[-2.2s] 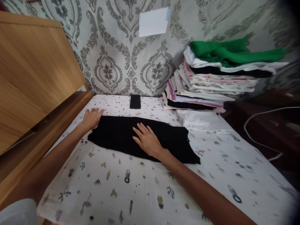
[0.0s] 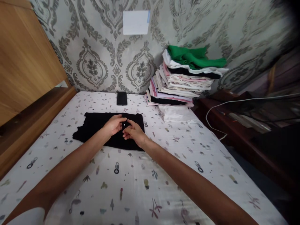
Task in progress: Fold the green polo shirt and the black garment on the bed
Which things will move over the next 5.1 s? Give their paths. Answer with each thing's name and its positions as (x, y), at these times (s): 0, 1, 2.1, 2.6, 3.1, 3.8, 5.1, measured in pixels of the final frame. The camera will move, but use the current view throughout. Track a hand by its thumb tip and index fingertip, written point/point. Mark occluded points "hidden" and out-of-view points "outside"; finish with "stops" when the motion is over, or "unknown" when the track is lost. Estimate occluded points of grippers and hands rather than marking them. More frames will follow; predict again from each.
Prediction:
black garment: (112, 131) (109, 131) (109, 131) (103, 129) (91, 126) (89, 126) (86, 129)
left hand: (128, 119)/(125, 116) (119, 119)/(120, 114) (121, 119)/(121, 112) (108, 111)/(115, 112) unknown
right hand: (125, 131)/(126, 118) (126, 129)/(124, 121) (132, 129)/(141, 121) (114, 121)/(116, 114) (82, 123)/(88, 112) (84, 138)/(82, 131) (95, 134)/(100, 130)

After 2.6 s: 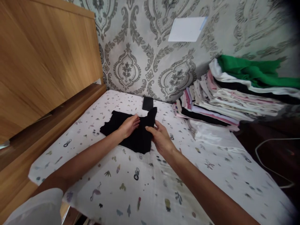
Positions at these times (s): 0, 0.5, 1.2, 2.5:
black garment: (131, 131) (120, 125) (117, 125) (117, 128)
right hand: (145, 126)/(146, 120) (112, 120)/(118, 111) (110, 135)/(109, 127) (123, 135)/(127, 131)

